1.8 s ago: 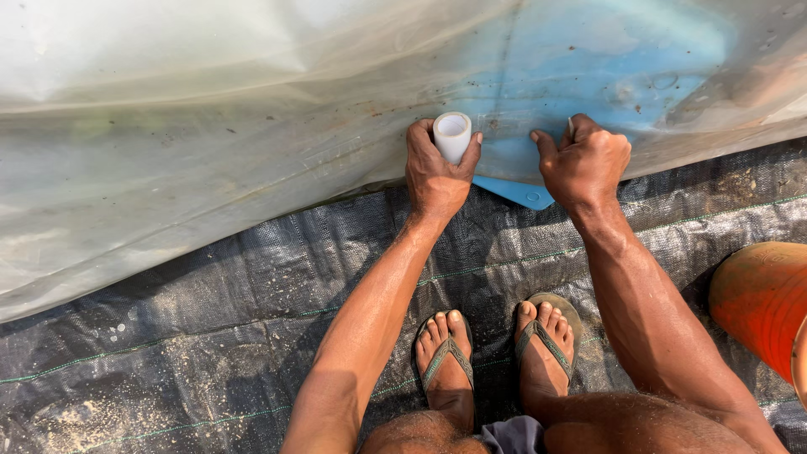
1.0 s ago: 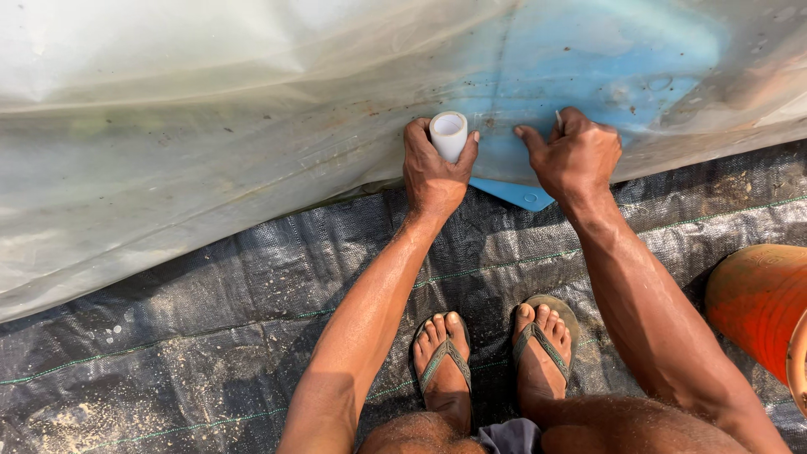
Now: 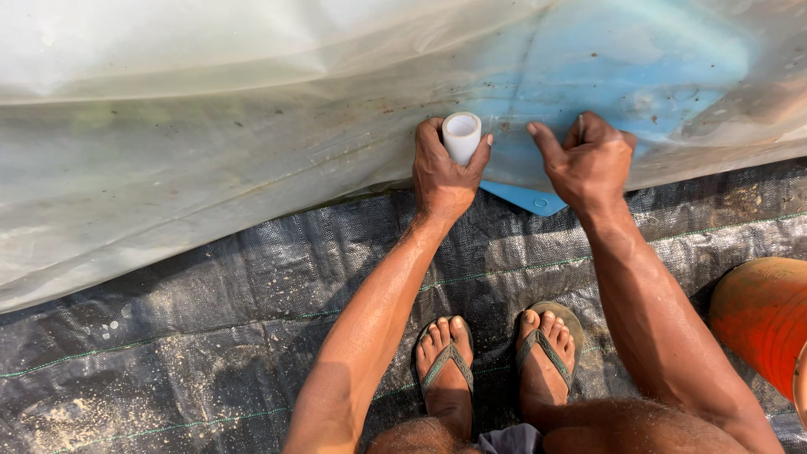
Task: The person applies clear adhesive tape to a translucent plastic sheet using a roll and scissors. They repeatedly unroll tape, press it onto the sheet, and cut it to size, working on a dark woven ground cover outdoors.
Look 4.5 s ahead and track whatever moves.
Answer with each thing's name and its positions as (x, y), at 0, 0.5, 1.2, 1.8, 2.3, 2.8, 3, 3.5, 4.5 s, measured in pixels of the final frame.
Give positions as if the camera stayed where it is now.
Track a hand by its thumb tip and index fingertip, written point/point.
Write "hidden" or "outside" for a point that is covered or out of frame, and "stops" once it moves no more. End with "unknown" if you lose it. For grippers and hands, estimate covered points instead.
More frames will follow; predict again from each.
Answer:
roll of clear tape: (462, 137) (463, 136) (464, 142) (468, 148) (473, 153) stops
pink-handled scissors: (581, 129) (526, 140) (509, 243) (501, 214) (495, 202) (494, 194) (494, 191) (491, 188) (488, 188)
left hand: (489, 138)/(448, 125) (494, 138)/(448, 123) (489, 147)/(460, 123) (493, 144)/(464, 125) (494, 148)/(470, 129) (493, 145)/(470, 131) (493, 145)/(469, 131) stops
right hand: (538, 128)/(573, 156) (502, 139)/(528, 151) (499, 261)/(484, 247) (498, 238)/(483, 205) (494, 224)/(477, 203) (490, 216)/(482, 188) (492, 214)/(484, 187) (490, 212)/(483, 183) (486, 214)/(481, 176)

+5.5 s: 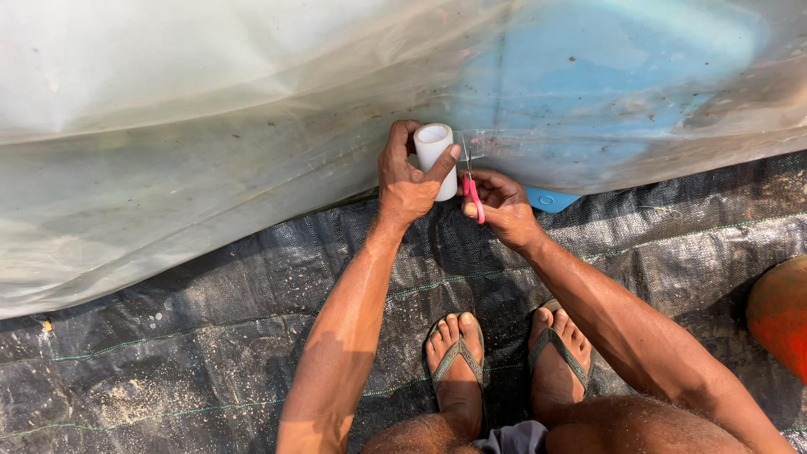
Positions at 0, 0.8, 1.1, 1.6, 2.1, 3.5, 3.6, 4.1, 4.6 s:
roll of clear tape: (436, 158) (434, 158) (434, 159) (434, 159) (432, 160) (460, 213) (482, 227) (494, 206) (495, 202)
pink-handled scissors: (470, 185) (471, 188) (470, 192) (472, 186) (470, 180) (553, 211) (545, 204) (536, 181) (528, 177)
left hand: (458, 148)/(427, 133) (455, 148)/(427, 133) (455, 148)/(427, 133) (455, 149)/(427, 134) (453, 148)/(425, 133) (471, 229)/(465, 186) (488, 244)/(483, 174) (495, 221)/(483, 147) (500, 217)/(490, 145)
right hand: (466, 209)/(463, 174) (462, 208)/(463, 185) (464, 216)/(463, 186) (465, 208)/(465, 176) (463, 200)/(463, 172) (517, 202)/(526, 188) (549, 188)/(507, 158) (553, 168)/(515, 135) (548, 171)/(509, 131)

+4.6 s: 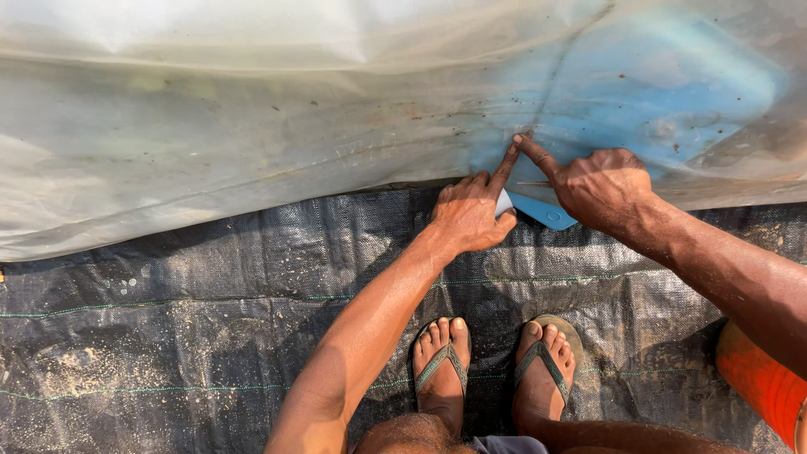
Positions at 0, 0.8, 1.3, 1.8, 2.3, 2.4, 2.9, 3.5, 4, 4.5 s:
roll of clear tape: (503, 203) (504, 201) (506, 197) (501, 198) (498, 198) (497, 197) (491, 200) (485, 198) (503, 183) (485, 180)
pink-handled scissors: (540, 184) (538, 168) (541, 162) (540, 163) (540, 168) (535, 171) (527, 169) (569, 185) (546, 170) (556, 173)
left hand: (505, 219)/(510, 146) (511, 216)/(512, 145) (515, 212)/(511, 142) (512, 211)/(510, 141) (507, 209)/(514, 146) (508, 208)/(513, 144) (500, 213)/(508, 151) (493, 210)/(502, 154) (512, 193)/(514, 130) (497, 181)/(499, 121)
right hand: (560, 182)/(530, 135) (566, 166)/(528, 120) (572, 160)/(527, 110) (568, 159)/(530, 112) (569, 171)/(534, 120) (559, 173)/(528, 120) (555, 172)/(513, 126) (585, 185)/(560, 140) (566, 171)/(535, 126) (581, 172)/(556, 118)

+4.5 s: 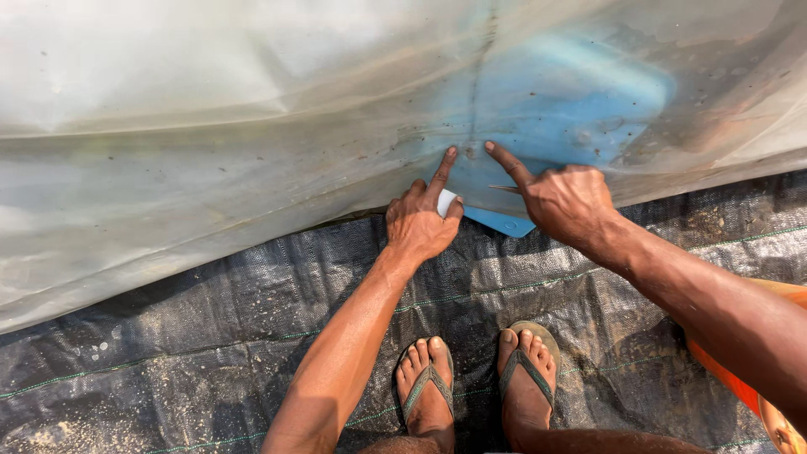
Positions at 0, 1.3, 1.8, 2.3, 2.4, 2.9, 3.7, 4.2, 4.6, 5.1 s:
roll of clear tape: (446, 203) (467, 126) (430, 150) (425, 175) (416, 172) (339, 175) outside outside outside outside
pink-handled scissors: (511, 189) hidden (565, 279) (548, 258) (544, 265) (572, 257) (549, 156) (542, 118) (541, 129) (555, 196)
blue plastic board: (540, 129) (540, 129) (540, 129) (541, 143) (540, 144) (550, 118) outside outside outside outside
left hand: (459, 203)/(451, 148) (485, 127)/(485, 35) (441, 118)/(409, 20) (438, 141)/(406, 53) (429, 138)/(397, 44) (339, 143)/(309, 13) outside outside outside outside
right hand: (534, 186)/(503, 139) (529, 170)/(513, 125) (570, 242)/(566, 229) (525, 237)/(532, 227) (533, 237)/(536, 233) (588, 212)/(579, 208) (564, 92)/(554, 96) (563, 73)/(554, 78) (571, 81)/(561, 86) (574, 154)/(562, 160)

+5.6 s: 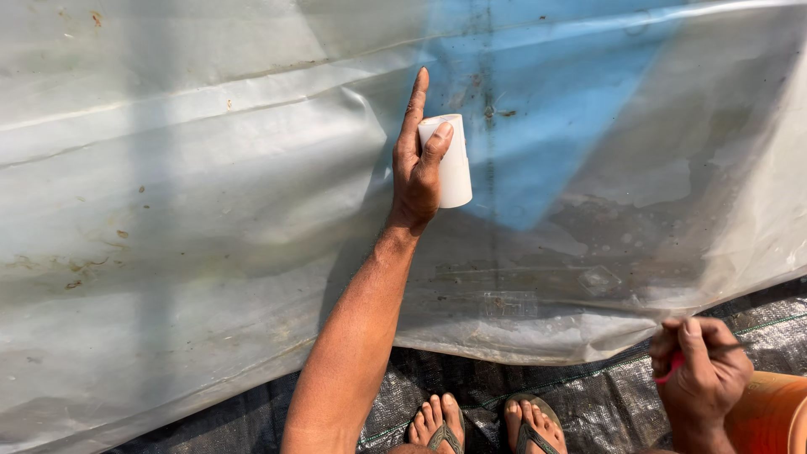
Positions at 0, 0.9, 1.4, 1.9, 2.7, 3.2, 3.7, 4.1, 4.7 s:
roll of clear tape: (448, 161) (457, 165) (461, 169) (461, 173) (481, 178) (458, 159) (450, 146) (453, 144) (455, 142)
pink-handled scissors: (676, 361) (528, 138) (538, 139) (538, 142) (529, 128) (536, 93) (536, 100) (542, 94) (539, 93)
left hand: (446, 131)/(419, 72) (457, 143)/(431, 87) (471, 152)/(449, 99) (464, 173)/(424, 88) (495, 182)/(477, 152) (481, 138)/(440, 143) (478, 127)/(433, 124) stops
right hand: (690, 324)/(669, 333) (476, 182)/(488, 153) (485, 155)/(494, 145) (493, 156)/(503, 159) (498, 142)/(517, 142) (506, 113)/(527, 118) (499, 117)/(526, 124) (497, 118)/(527, 120) (493, 119)/(528, 121)

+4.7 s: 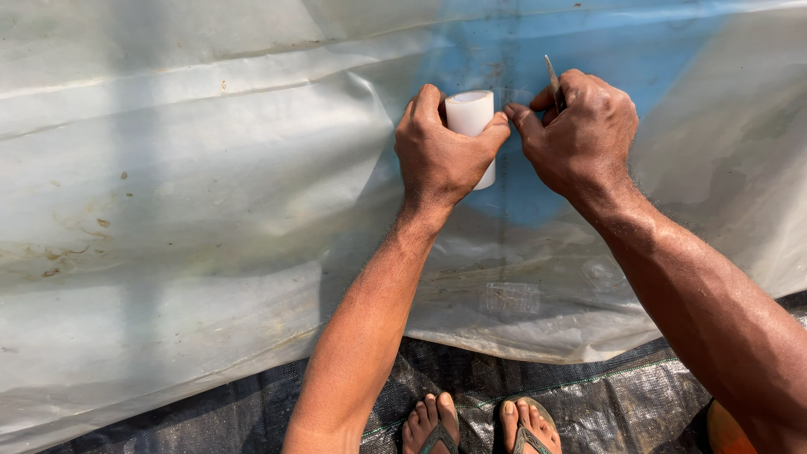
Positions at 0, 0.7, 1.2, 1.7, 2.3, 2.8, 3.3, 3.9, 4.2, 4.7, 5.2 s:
roll of clear tape: (472, 134) (472, 132) (474, 131) (469, 132) (467, 130) (462, 129) (461, 129) (461, 124) stops
pink-handled scissors: (556, 86) (561, 65) (562, 61) (557, 55) (547, 59) (535, 72) (543, 58) (523, 70) (518, 71) (520, 53) (537, 47)
left hand: (500, 116)/(454, 117) (501, 114)/(454, 116) (502, 116)/(454, 116) (500, 115)/(451, 117) (495, 115)/(447, 115) (491, 114)/(444, 115) (490, 113)/(444, 114) (494, 101)/(446, 114) (492, 114)/(444, 95) (490, 119)/(446, 101) (490, 118)/(448, 103)
right hand: (509, 113)/(544, 114) (514, 110)/(559, 108) (517, 100)/(563, 109) (522, 88)/(566, 109) (519, 97)/(567, 104) (518, 128)/(563, 114) (517, 97)/(562, 101) (498, 104)/(549, 92) (494, 102)/(544, 90) (495, 88)/(543, 79) (515, 81)/(553, 80)

